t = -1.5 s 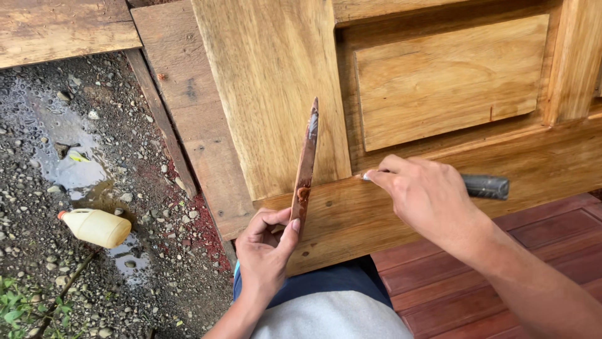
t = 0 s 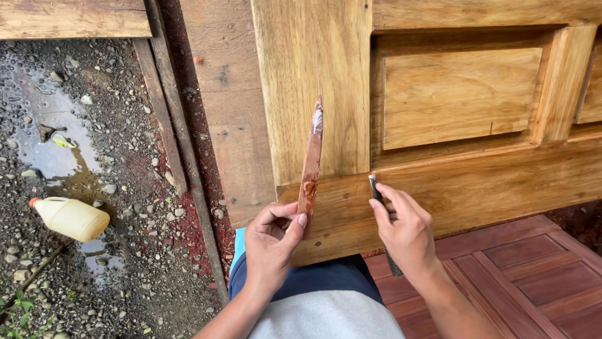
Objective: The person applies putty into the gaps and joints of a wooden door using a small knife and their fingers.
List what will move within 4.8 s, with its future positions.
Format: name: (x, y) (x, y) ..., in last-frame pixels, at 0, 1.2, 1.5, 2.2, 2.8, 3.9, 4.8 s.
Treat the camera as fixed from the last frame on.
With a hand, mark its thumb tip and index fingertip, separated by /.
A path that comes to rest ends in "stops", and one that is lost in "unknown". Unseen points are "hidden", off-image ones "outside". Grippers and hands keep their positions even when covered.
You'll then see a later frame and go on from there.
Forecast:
pointed wooden stick with putty: (311, 165) (327, 163) (332, 165) (301, 155) (305, 156) (298, 161) (302, 162)
small knife with black handle: (386, 224) (356, 236) (352, 244) (359, 232) (361, 241) (361, 230) (369, 236)
left hand: (303, 218)/(300, 210) (310, 218)/(309, 213) (312, 220)/(311, 213) (290, 210)/(288, 205) (294, 211)/(291, 206) (285, 212)/(283, 206) (287, 215)/(286, 208)
right hand: (373, 202)/(377, 186) (335, 225)/(329, 209) (334, 235)/(329, 220) (347, 204)/(349, 186) (341, 212)/(344, 191) (353, 205)/(358, 186) (354, 201)/(358, 181)

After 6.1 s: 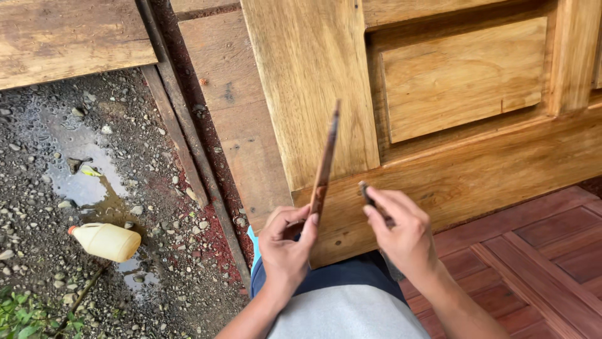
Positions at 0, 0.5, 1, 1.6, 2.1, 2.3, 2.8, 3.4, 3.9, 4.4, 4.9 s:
pointed wooden stick with putty: (325, 165) (321, 163) (320, 167) (296, 180) (297, 228) (302, 232) (318, 210) (342, 196) (333, 203) (334, 207) (332, 209)
small knife with black handle: (385, 226) (384, 225) (389, 228) (448, 187) (424, 153) (418, 154) (448, 148) (421, 184) (375, 114) (403, 103) (451, 141)
left hand: (315, 218)/(312, 211) (312, 215)/(309, 209) (311, 219)/(309, 214) (304, 234)/(299, 228) (340, 261)/(330, 258) (346, 262)/(337, 260) (362, 239)/(350, 236) (381, 225)/(375, 223) (375, 231)/(369, 228) (376, 236)/(371, 234) (375, 236)/(369, 235)
right hand: (367, 210)/(369, 190) (370, 197)/(372, 180) (372, 198)/(375, 174) (424, 165)/(415, 149) (386, 167)/(365, 158) (377, 174)/(359, 164) (405, 168)/(399, 161) (398, 197)/(380, 202) (379, 136)/(373, 157) (390, 131)/(374, 145) (403, 163)/(398, 152)

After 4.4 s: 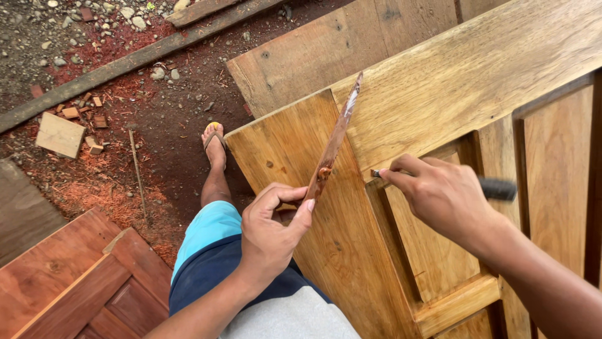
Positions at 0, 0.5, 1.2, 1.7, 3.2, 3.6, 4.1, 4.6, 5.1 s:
pointed wooden stick with putty: (334, 144) (330, 142) (334, 125) (315, 125) (321, 29) (335, 56) (349, 65) (358, 74) (368, 96)
small knife with black handle: (444, 182) (415, 239) (436, 174) (418, 134) (302, 175) (305, 167) (307, 172) (307, 172) (338, 136)
left hand: (310, 202)/(309, 196) (307, 201)/(305, 194) (316, 186)/(314, 175) (301, 184)/(296, 172) (275, 41)/(277, 37) (288, 60)/(290, 55) (302, 66)/(304, 63) (307, 75)/(309, 72) (313, 85)/(318, 84)
right hand: (407, 182)/(384, 174) (375, 207)/(377, 201) (403, 165)/(397, 153) (381, 148)/(372, 149) (320, 158)/(338, 152) (321, 153)/(341, 149) (327, 150)/(348, 147) (330, 147)/(347, 145) (340, 108)/(356, 96)

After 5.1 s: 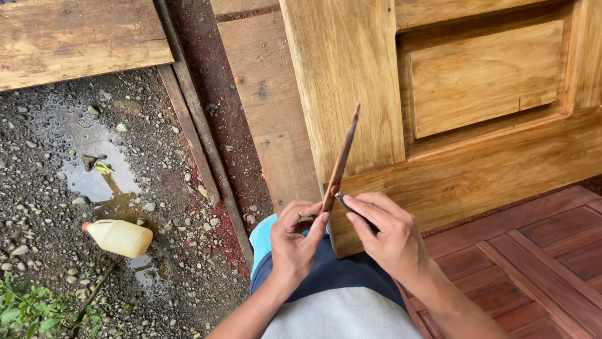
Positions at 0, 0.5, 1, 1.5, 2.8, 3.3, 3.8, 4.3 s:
pointed wooden stick with putty: (340, 165) (321, 166) (318, 166) (323, 164) (326, 166) stops
small knife with black handle: (373, 226) (382, 222) (387, 224) (384, 225) (393, 226) (390, 231) (392, 218) (390, 220)
left hand: (326, 215)/(325, 209) (313, 214)/(310, 209) (312, 213)/(309, 209) (316, 210)/(314, 206) (318, 212)/(316, 206) stops
right hand: (351, 212)/(345, 197) (373, 197)/(376, 178) (374, 193)/(377, 174) (371, 194)/(373, 174) (378, 198)/(381, 177) (372, 197)/(372, 179) (382, 194)/(386, 175) (380, 192)/(384, 174)

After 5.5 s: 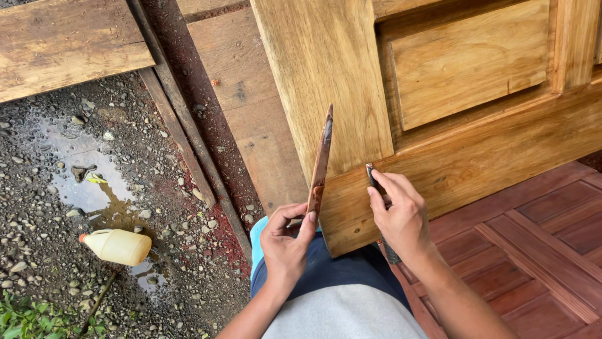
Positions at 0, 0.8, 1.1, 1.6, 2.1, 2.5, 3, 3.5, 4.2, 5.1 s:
pointed wooden stick with putty: (321, 167) (318, 166) (316, 167) (296, 175) (281, 200) (306, 208) (312, 200) (323, 196) (305, 210) (298, 212)
small knife with black handle: (381, 215) (384, 220) (382, 219) (412, 237) (412, 158) (409, 149) (437, 144) (408, 205) (370, 158) (309, 127)
left hand: (313, 214)/(310, 209) (311, 214)/(307, 209) (309, 216)/(306, 210) (299, 223)/(295, 217) (306, 240)/(296, 233) (339, 238)/(329, 233) (345, 231)/(334, 225) (357, 227)/(346, 221) (343, 234)/(334, 227) (336, 234)/(328, 229)
right hand: (372, 188)/(375, 171) (367, 193)/(371, 172) (367, 188)/(370, 171) (392, 216)/(387, 192) (380, 165)/(371, 161) (374, 165)/(371, 159) (395, 158)/(396, 151) (384, 217)/(372, 216) (353, 173)/(346, 178) (312, 161)/(319, 160)

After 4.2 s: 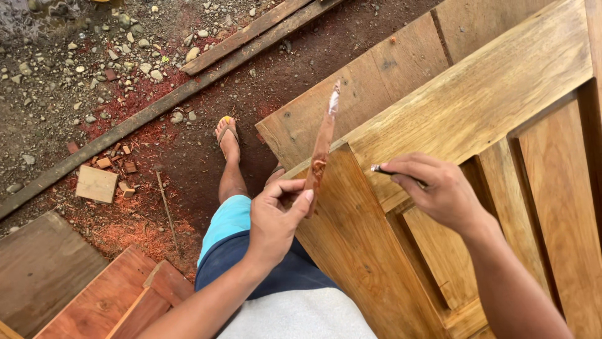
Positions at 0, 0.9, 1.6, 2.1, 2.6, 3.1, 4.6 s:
pointed wooden stick with putty: (323, 148) (314, 142) (310, 145) (314, 146) (320, 143) (330, 144) (311, 145)
small knife with black handle: (419, 183) (417, 124) (416, 124) (428, 143) (398, 198) (368, 199) (398, 198)
left hand: (311, 195)/(307, 185) (302, 189)/(298, 182) (296, 193)/(293, 185) (301, 192)/(298, 184) (308, 187)/(303, 179) (316, 191)/(313, 180) (299, 194)/(296, 186)
right hand: (392, 176)/(384, 172) (377, 139)/(373, 147) (380, 136)/(373, 147) (385, 148)/(376, 154) (367, 173)/(364, 166) (341, 192)/(332, 182) (367, 174)/(364, 166)

